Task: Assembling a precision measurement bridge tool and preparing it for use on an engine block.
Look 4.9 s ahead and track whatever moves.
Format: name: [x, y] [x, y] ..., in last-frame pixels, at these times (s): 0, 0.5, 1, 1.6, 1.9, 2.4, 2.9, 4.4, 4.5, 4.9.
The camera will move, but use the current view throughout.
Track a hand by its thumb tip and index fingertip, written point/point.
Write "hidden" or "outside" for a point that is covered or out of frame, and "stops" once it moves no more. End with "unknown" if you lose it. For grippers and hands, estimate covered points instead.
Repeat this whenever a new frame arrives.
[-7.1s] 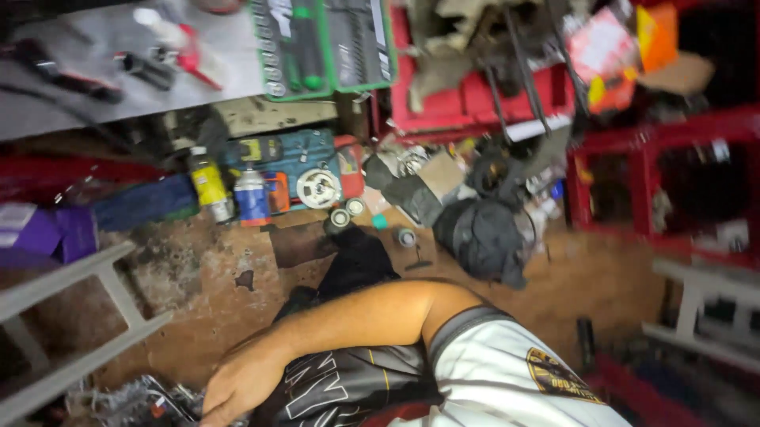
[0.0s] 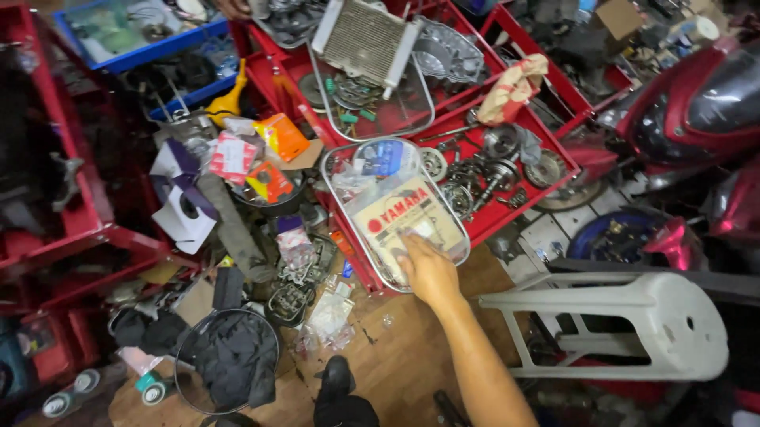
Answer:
right hand: [404, 257]/[403, 237] [405, 286]/[406, 273] [387, 303]/[386, 290] outside outside outside outside outside outside outside

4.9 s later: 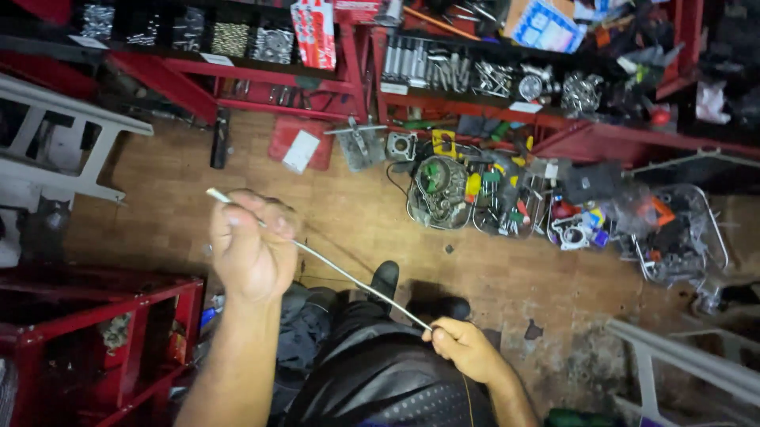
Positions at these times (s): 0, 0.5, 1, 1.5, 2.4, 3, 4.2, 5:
long thin metal rod tool with green handle: [338, 270] [323, 276] [367, 272] [410, 275] [559, 206] [579, 186] [528, 190] [532, 151]
left hand: [237, 213]/[258, 209] [214, 254]/[222, 236] [294, 240]/[285, 230] [356, 241]/[350, 220] [446, 26]/[439, 8] outside outside [580, 30]/[579, 25]
right hand: [434, 330]/[427, 342] [433, 315]/[440, 337] [461, 313]/[462, 335] [488, 307]/[488, 327] [553, 257]/[534, 273] [537, 239]/[511, 252] [501, 238]/[484, 247] [492, 251]/[491, 275]

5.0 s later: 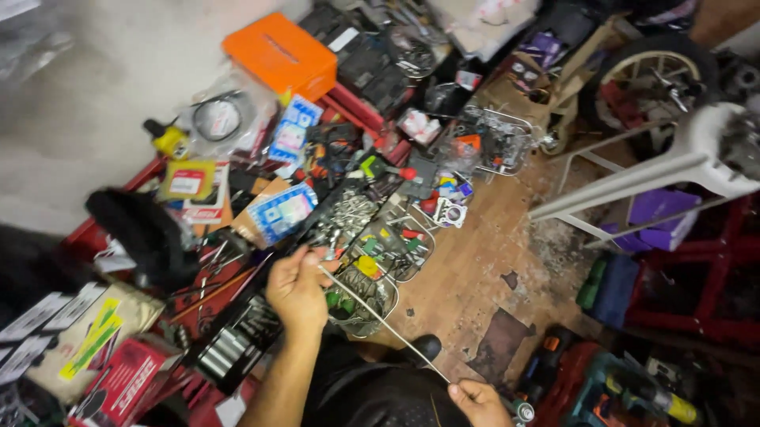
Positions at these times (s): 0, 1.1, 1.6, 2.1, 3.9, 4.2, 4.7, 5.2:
long thin metal rod tool with green handle: [387, 325] hidden [564, 316] [649, 319] [684, 374] [679, 377] [653, 373] [640, 373]
left hand: [312, 255]/[307, 251] [510, 276]/[497, 277] [540, 251]/[538, 240] [690, 244]/[687, 249] outside outside/[756, 363] outside outside

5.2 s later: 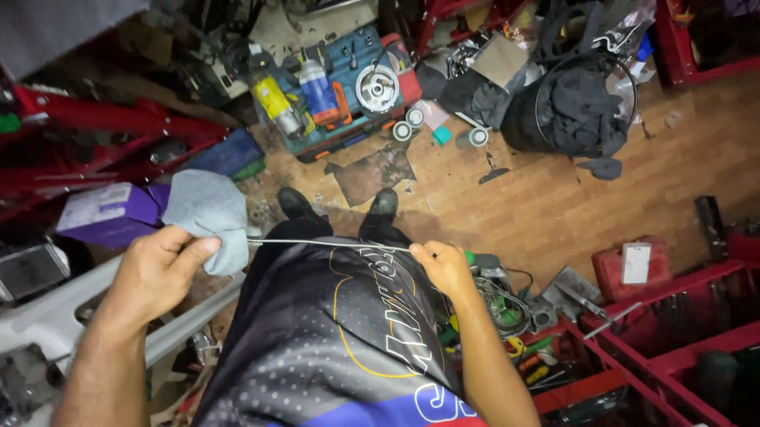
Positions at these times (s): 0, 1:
long thin metal rod tool with green handle: [332, 244] [369, 257]
light grey cloth rag: [210, 216] [224, 224]
left hand: [214, 244]/[209, 245] [235, 248]/[222, 267]

